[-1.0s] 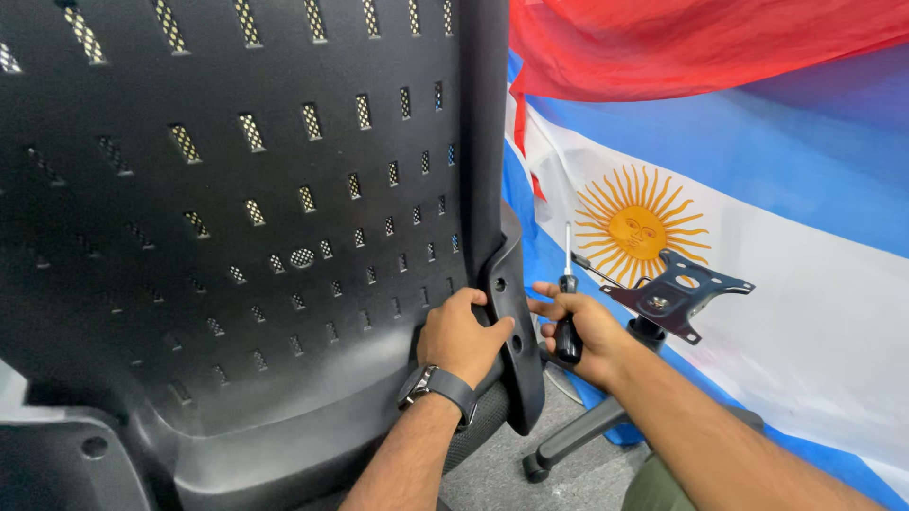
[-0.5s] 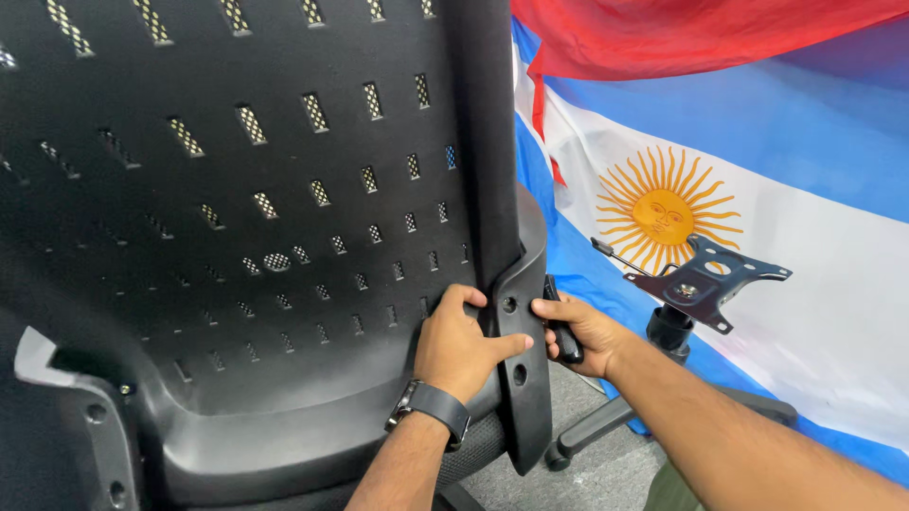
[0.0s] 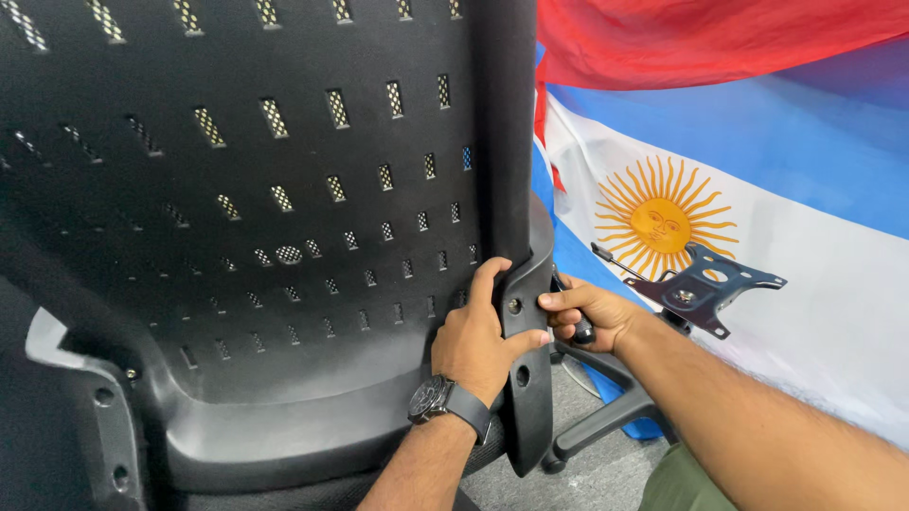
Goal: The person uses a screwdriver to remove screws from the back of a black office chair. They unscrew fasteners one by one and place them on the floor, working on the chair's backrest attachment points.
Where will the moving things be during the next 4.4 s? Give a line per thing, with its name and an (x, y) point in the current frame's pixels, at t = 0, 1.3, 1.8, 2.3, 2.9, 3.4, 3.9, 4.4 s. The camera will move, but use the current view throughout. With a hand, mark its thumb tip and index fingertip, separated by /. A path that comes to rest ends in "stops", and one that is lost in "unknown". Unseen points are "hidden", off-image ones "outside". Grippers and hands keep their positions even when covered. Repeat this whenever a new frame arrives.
black-handled screwdriver: (571, 307) (567, 304) (632, 348) (808, 458) outside outside (850, 469) (524, 399)
handful of metal screws: hidden hidden (555, 405) outside outside outside outside hidden
left hand: (547, 341)/(500, 266) (476, 300)/(487, 320) (546, 350)/(567, 353) (734, 392)/(777, 393) outside outside (818, 402)/(842, 424) (535, 380)/(545, 382)
right hand: (545, 298)/(535, 280) (539, 293)/(548, 300) (598, 340)/(608, 334) (761, 453)/(768, 474) outside outside outside (601, 319)/(585, 331)

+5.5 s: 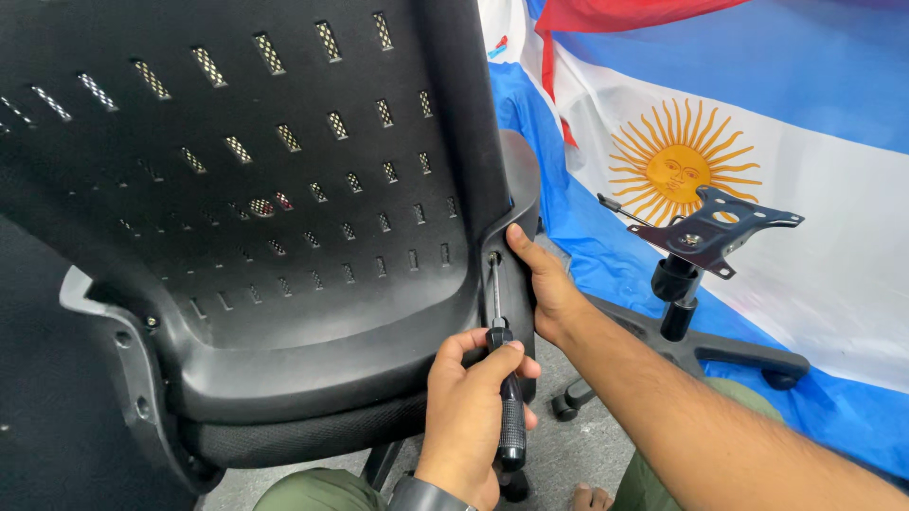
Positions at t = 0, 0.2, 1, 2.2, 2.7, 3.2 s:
left hand: (513, 341)/(503, 341) (509, 334)/(506, 339) (509, 361)/(485, 324) (524, 352)/(526, 375) (511, 360)/(482, 353) (541, 424)/(487, 327)
right hand: (513, 228)/(487, 242) (516, 228)/(488, 242) (530, 223)/(499, 238) (510, 278)/(502, 252) (507, 272)/(500, 252) (506, 268)/(503, 252)

